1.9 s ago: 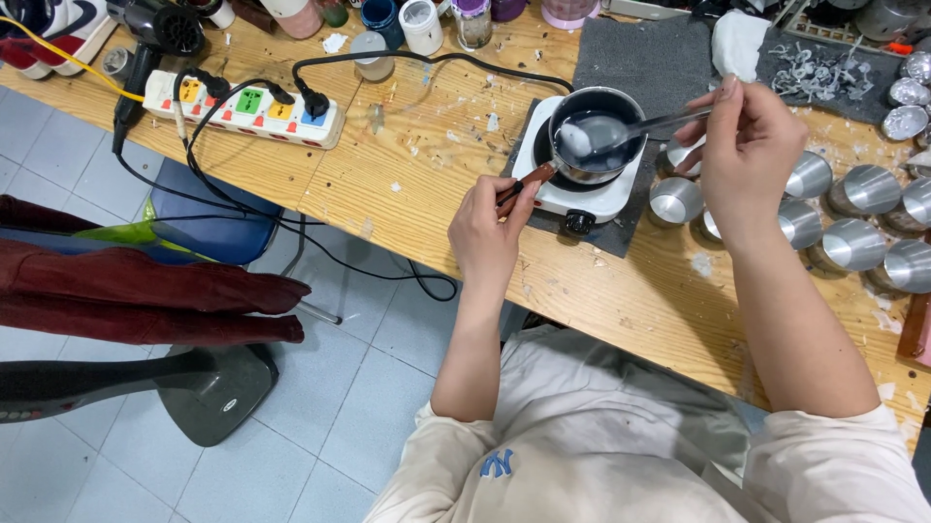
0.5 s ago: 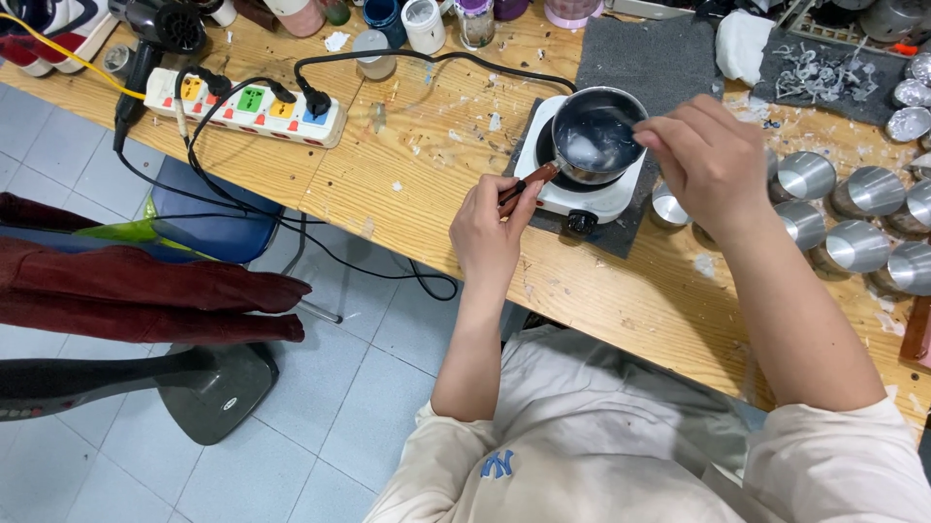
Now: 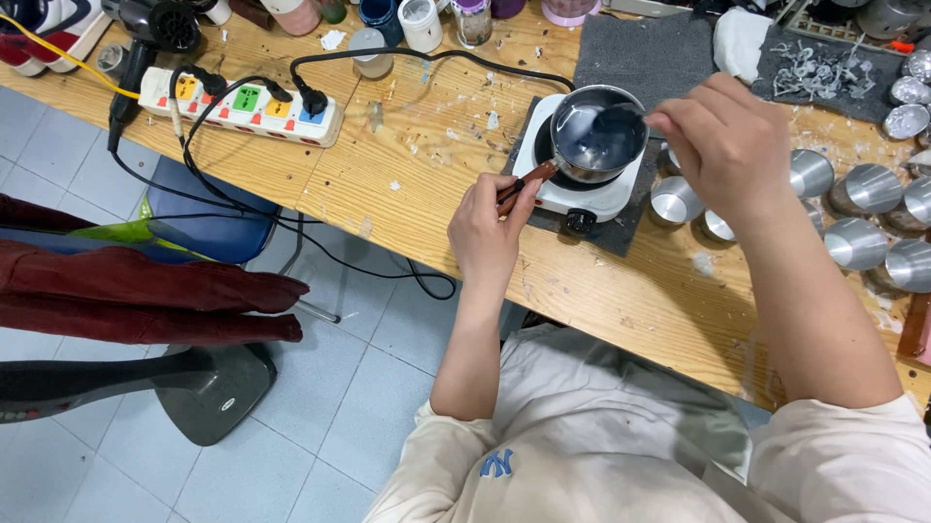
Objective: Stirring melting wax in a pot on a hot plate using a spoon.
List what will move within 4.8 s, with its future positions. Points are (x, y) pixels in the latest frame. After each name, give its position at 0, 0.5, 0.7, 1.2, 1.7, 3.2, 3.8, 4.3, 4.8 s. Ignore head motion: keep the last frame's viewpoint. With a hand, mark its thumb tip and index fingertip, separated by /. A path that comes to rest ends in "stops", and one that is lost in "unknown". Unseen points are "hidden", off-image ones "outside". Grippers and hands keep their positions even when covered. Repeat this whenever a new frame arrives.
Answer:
metal spoon: (639, 119) (644, 132) (624, 115) (626, 118) (645, 133) (623, 139) (628, 147) (617, 141) (613, 132)
right hand: (652, 115)/(669, 122) (653, 116)/(669, 126) (627, 114)/(646, 124) (629, 113)/(647, 120) (653, 112)/(673, 124) (640, 133)/(649, 137) (645, 142)/(658, 148) (640, 138)/(648, 145) (630, 140)/(639, 142)

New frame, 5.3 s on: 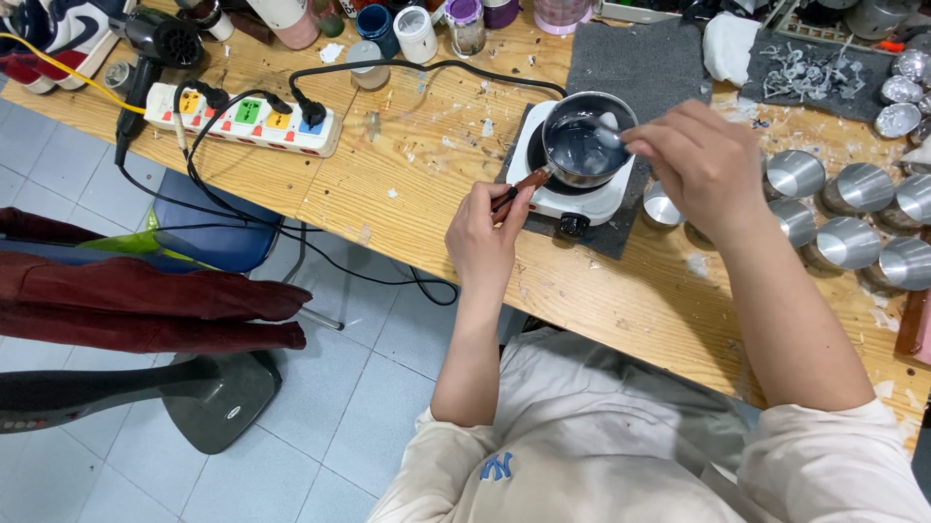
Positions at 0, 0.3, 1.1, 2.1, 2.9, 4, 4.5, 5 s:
metal spoon: (614, 134) (635, 144) (638, 129) (643, 120) (623, 125) (620, 128) (595, 147) (615, 162)
right hand: (625, 137)/(635, 140) (648, 136)/(662, 146) (653, 132)/(669, 142) (710, 99)/(686, 119) (672, 103)/(650, 116) (624, 149)/(633, 143) (605, 170)/(610, 159) (624, 163)/(631, 166)

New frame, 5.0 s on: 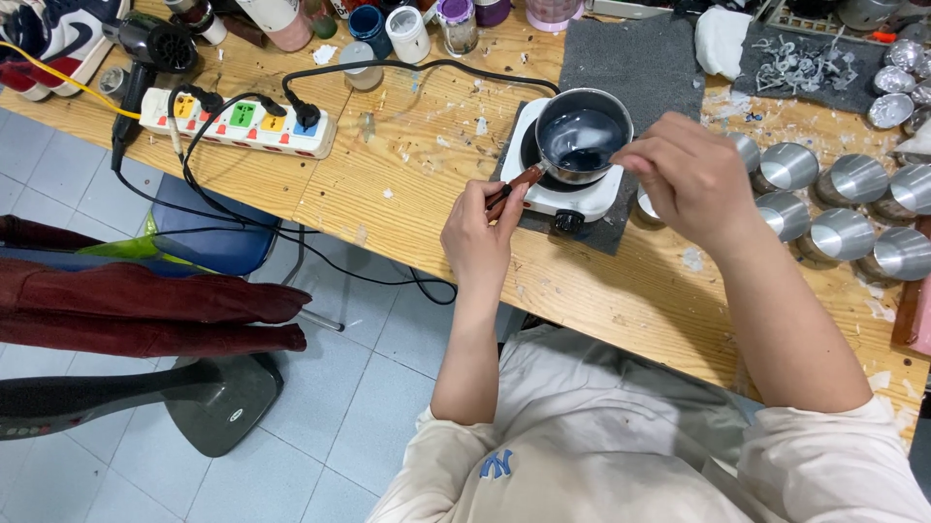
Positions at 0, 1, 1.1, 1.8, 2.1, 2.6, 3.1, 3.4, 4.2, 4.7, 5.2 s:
metal spoon: (608, 157) (615, 123) (623, 140) (617, 146) (605, 126) (602, 140) (621, 144) (601, 126) (617, 122) (615, 126) (620, 145)
right hand: (617, 157)/(625, 160) (618, 136)/(629, 136) (631, 136)/(641, 144) (633, 138)/(641, 147) (613, 138)/(621, 140) (625, 138)/(620, 143) (641, 132)/(642, 141) (614, 139)/(618, 138) (626, 135)/(634, 132) (629, 138)/(635, 140) (623, 149)/(640, 148)

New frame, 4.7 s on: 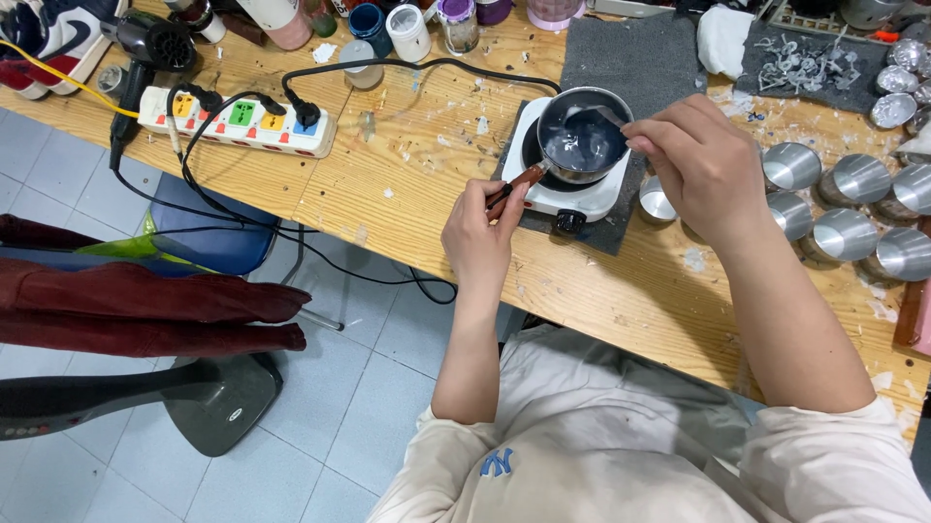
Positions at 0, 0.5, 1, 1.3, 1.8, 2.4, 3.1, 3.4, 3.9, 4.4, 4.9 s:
metal spoon: (615, 123) (620, 143) (622, 127) (630, 108) (618, 123) (616, 130) (619, 134) (587, 144) (594, 161) (624, 142) (619, 130)
left hand: (524, 190)/(499, 191) (524, 190)/(498, 192) (523, 188)/(497, 191) (522, 188)/(498, 191) (523, 187)/(498, 190) (523, 187)/(498, 190) (523, 188)/(497, 190) (522, 188)/(498, 191) (521, 187)/(497, 191) (504, 171)/(481, 177) (507, 164)/(486, 169)
right hand: (629, 136)/(635, 137) (623, 147)/(640, 145) (678, 93)/(656, 112) (685, 92)/(669, 109) (626, 138)/(636, 134) (621, 148)/(637, 141) (622, 147)/(637, 145) (594, 171)/(604, 159) (604, 172)/(614, 168) (632, 142)/(647, 144) (624, 144)/(636, 141)

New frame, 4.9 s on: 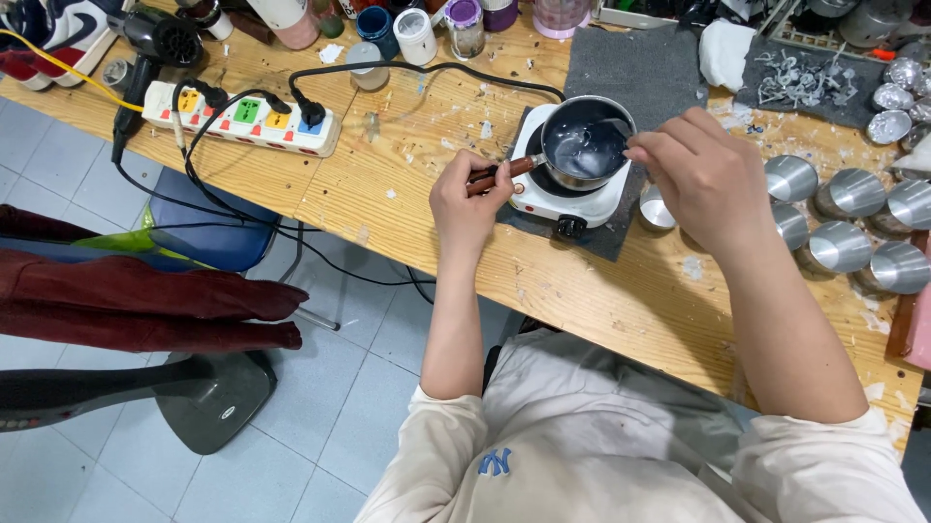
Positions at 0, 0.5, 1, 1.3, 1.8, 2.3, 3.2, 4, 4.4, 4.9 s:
metal spoon: (623, 135) (625, 129) (600, 140) (629, 141) (630, 132) (633, 131) (607, 133) (633, 131) (616, 126) (638, 134)
right hand: (626, 149)/(638, 147) (635, 138)/(646, 138) (615, 161)/(617, 145) (644, 151)/(651, 149) (641, 141)/(649, 142) (637, 148)/(647, 148) (615, 157)/(621, 146) (642, 139)/(653, 146) (623, 143)/(632, 142) (694, 98)/(671, 125)

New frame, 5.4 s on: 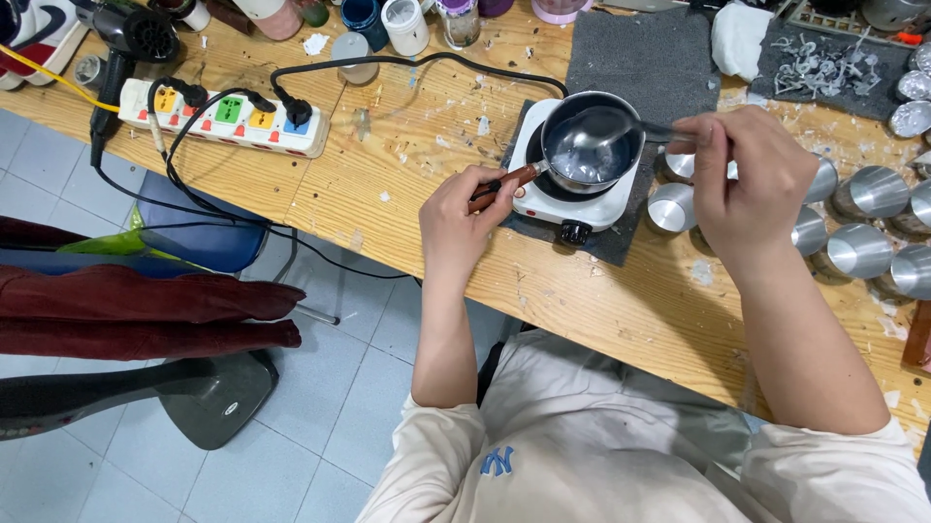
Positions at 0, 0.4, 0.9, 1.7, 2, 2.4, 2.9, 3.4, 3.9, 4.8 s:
metal spoon: (646, 128) (643, 139) (648, 133) (646, 152) (639, 139) (651, 121) (633, 137) (617, 167) (633, 145) (604, 144)
right hand: (704, 112)/(682, 124) (695, 107)/(676, 138) (720, 117)/(697, 135) (676, 126)/(670, 153) (705, 107)/(676, 136) (694, 116)/(685, 129) (637, 151)/(653, 149) (634, 173)/(646, 172) (637, 164)/(656, 160) (610, 170)/(624, 157)

